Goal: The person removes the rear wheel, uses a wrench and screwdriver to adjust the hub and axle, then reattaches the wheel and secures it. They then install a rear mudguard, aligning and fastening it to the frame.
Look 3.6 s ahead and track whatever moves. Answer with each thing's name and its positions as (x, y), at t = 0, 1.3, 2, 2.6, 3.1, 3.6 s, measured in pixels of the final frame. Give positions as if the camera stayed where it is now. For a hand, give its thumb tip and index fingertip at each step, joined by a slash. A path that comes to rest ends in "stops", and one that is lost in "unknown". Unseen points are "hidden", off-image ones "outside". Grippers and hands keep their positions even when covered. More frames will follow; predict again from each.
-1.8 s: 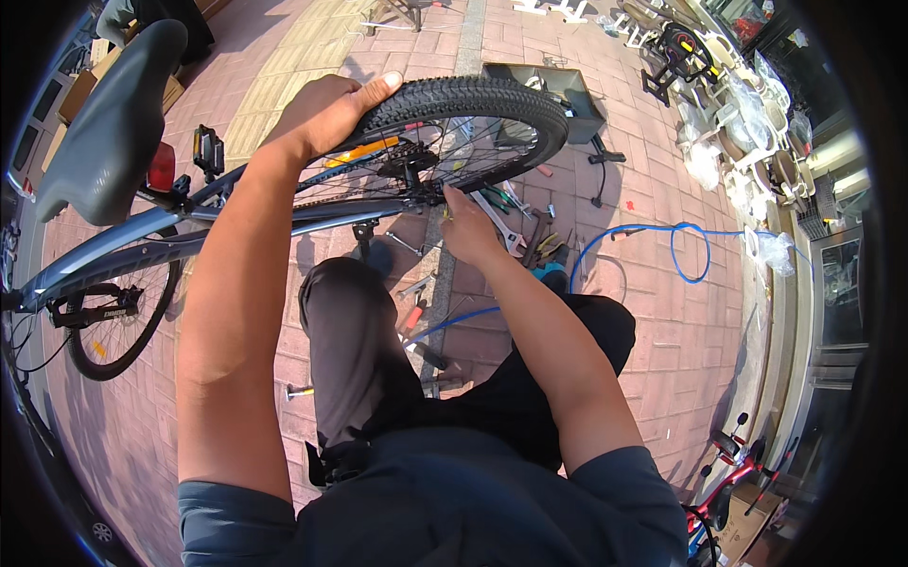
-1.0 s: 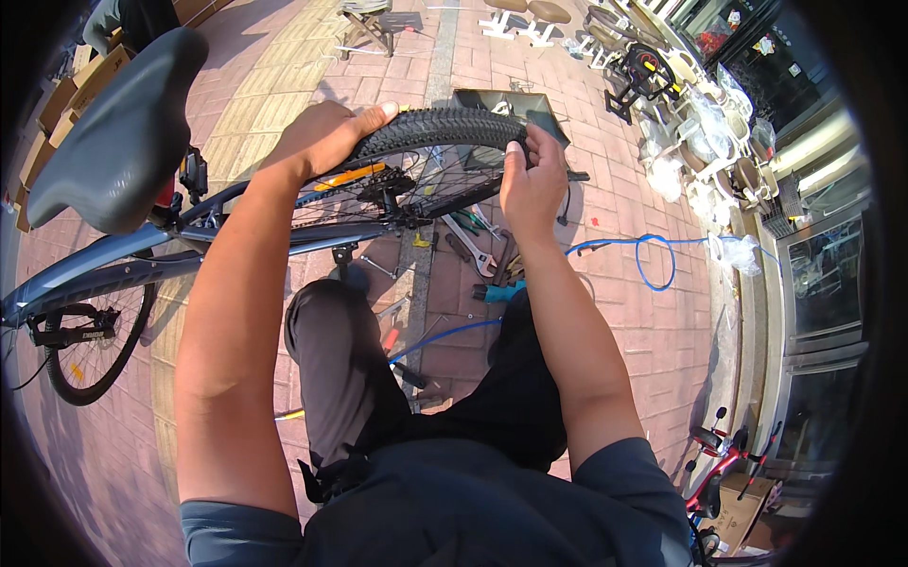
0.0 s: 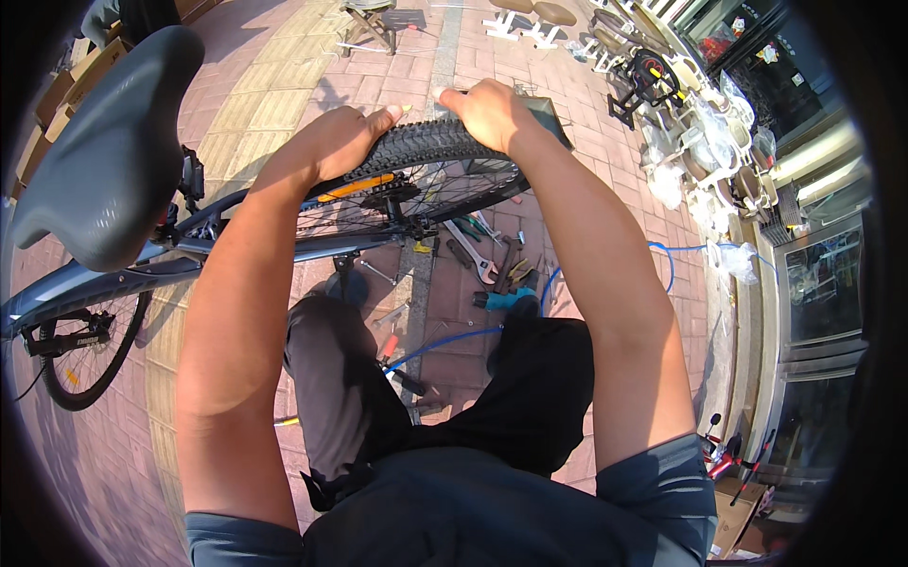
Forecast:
dark blue mountain bike: (159, 252) (167, 252) (178, 231) (138, 291) (122, 347) (177, 257)
left hand: (404, 109)/(362, 153) (382, 182)/(331, 156) (289, 239)/(265, 210) unknown
right hand: (436, 105)/(463, 111) (406, 113)/(444, 131) (425, 106)/(451, 122) (477, 102)/(492, 121) (429, 128)/(440, 123) (285, 409)/(285, 394)

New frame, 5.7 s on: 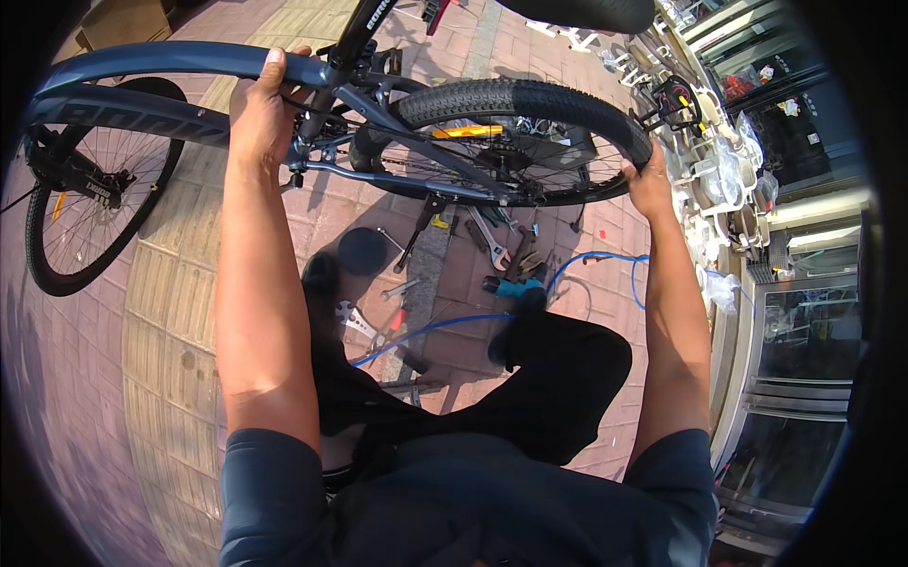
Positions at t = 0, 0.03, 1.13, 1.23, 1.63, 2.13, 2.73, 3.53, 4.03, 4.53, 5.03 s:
dark blue mountain bike: (324, 82) (329, 76) (470, 103) (480, 107) (477, 109) (460, 111) (467, 113) (469, 113) (479, 111) stops
left hand: (273, 49)/(291, 53) (289, 44)/(305, 50) (363, 41)/(355, 22) (374, 45)/(370, 22) (320, 133)/(318, 121) (364, 150)/(351, 127) (323, 114)/(324, 110) (318, 116)/(320, 101) (321, 97)/(319, 91) (243, 104)/(245, 100) (170, 112)/(216, 94)
right hand: (621, 161)/(650, 137) (627, 168)/(657, 146) (680, 127)/(723, 62) (682, 136)/(728, 75) (664, 149)/(733, 119) (475, 284)/(475, 242) (476, 298)/(472, 264) (474, 306)/(469, 274) (473, 306)/(467, 274) (380, 227)/(393, 175) (302, 142)/(298, 93)

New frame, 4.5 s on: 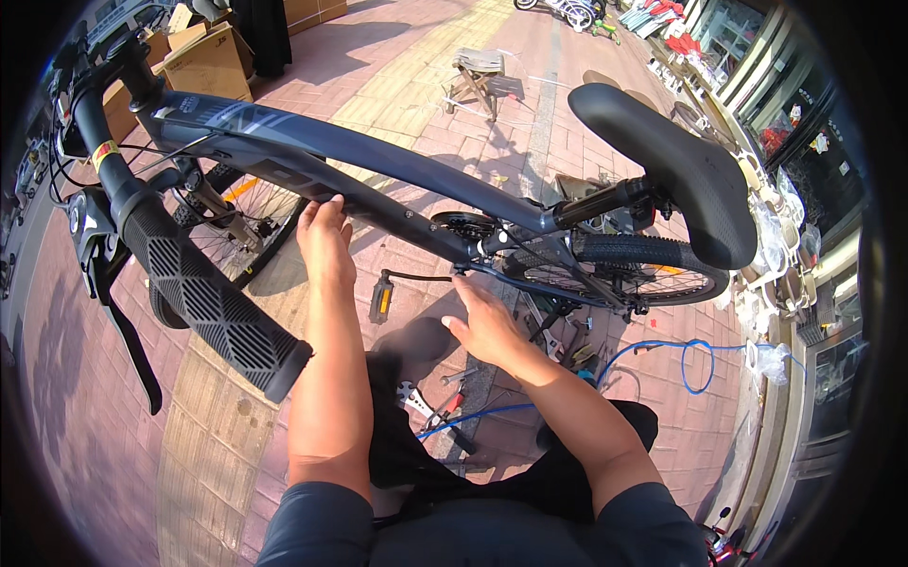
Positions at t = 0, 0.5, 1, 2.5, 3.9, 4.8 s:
left hand: (334, 200)/(334, 195) (269, 194)/(310, 186) (274, 190)/(303, 190) (350, 223)/(371, 238) (368, 217)/(375, 224) (373, 214)/(381, 227)
right hand: (446, 319)/(459, 275) (384, 240)/(382, 199) (404, 243)/(405, 211) (409, 270)/(380, 278) (436, 228)/(439, 236) (434, 221)/(442, 233)

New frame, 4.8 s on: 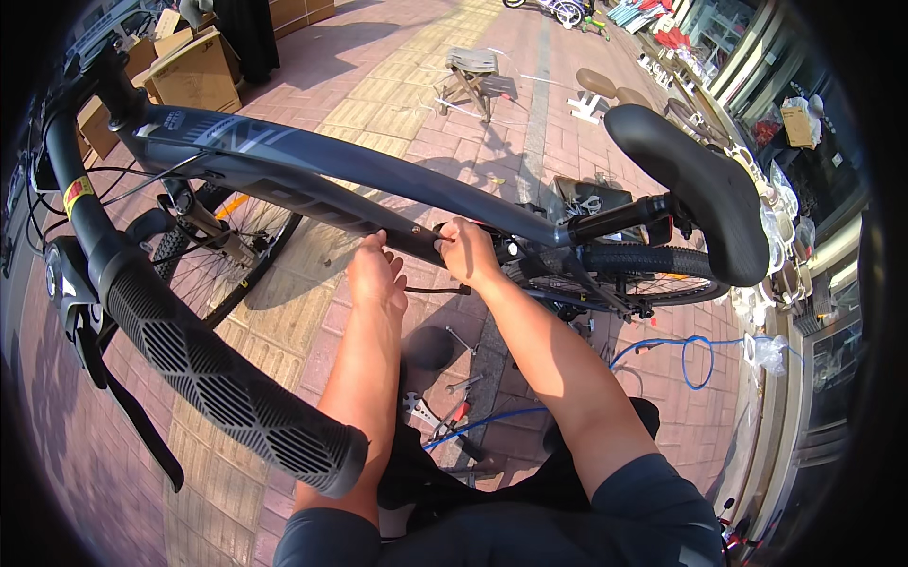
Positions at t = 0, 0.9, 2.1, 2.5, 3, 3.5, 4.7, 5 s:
right hand: (437, 232)/(446, 243) (440, 247)/(446, 247) (442, 239)/(443, 234) (443, 241)/(446, 234) (441, 242)/(445, 236) (444, 236)/(446, 235) (428, 225)/(429, 218) (427, 234)/(427, 228)

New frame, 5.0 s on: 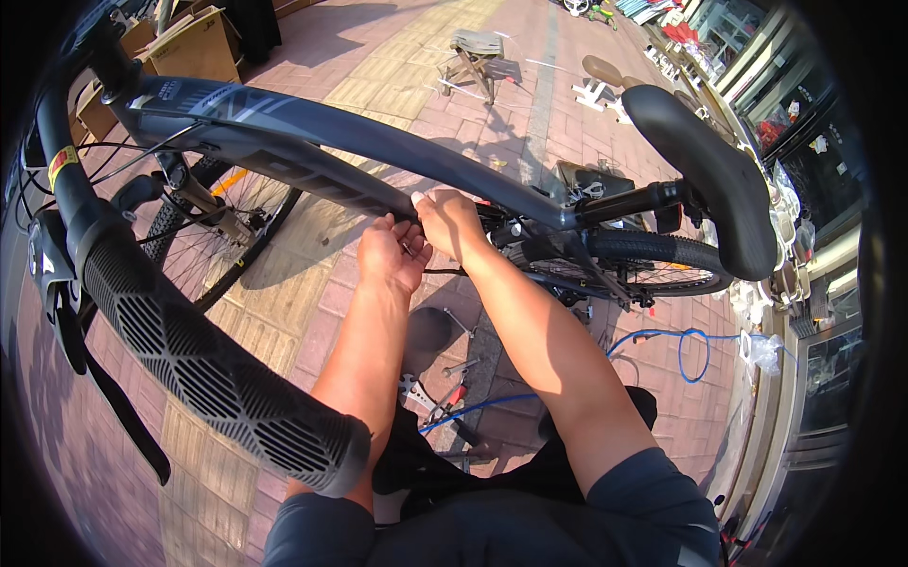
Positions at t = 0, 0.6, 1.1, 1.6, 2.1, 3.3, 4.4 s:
right hand: (429, 213)/(429, 206) (430, 216)/(426, 205) (425, 208)/(428, 203) (419, 196)/(423, 199) (424, 208)/(424, 199) (424, 205)/(427, 200) (429, 211)/(430, 205)

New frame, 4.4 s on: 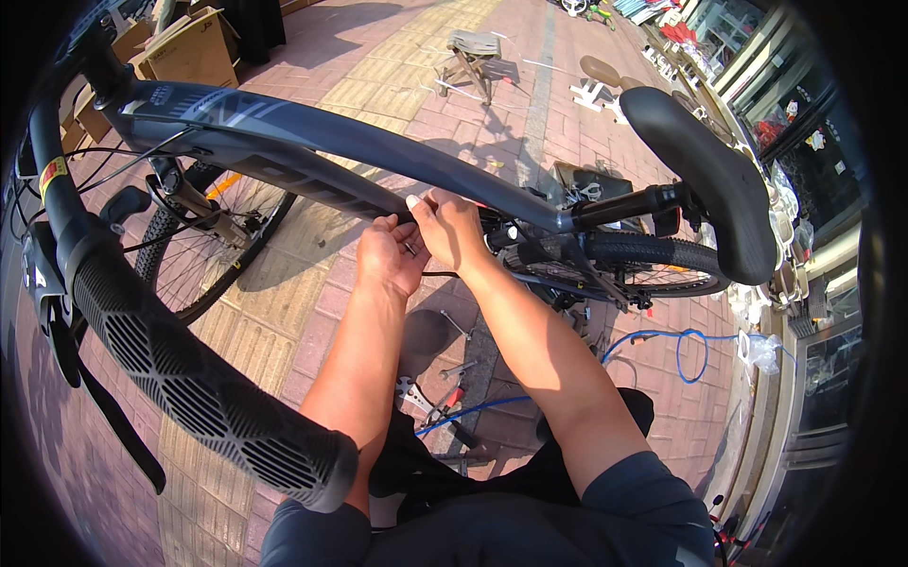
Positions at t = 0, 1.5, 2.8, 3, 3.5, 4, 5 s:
left hand: (391, 214)/(416, 214) (391, 217)/(415, 216) (266, 227)/(279, 233) (258, 224)/(269, 227) (256, 234)/(267, 239) (266, 227)/(278, 232) (239, 237)/(249, 242)
right hand: (425, 213)/(426, 207) (424, 213)/(422, 199) (343, 211)/(370, 173) (205, 169)/(240, 146) (413, 224)/(431, 207) (508, 237)/(431, 239) (239, 212)/(221, 182)

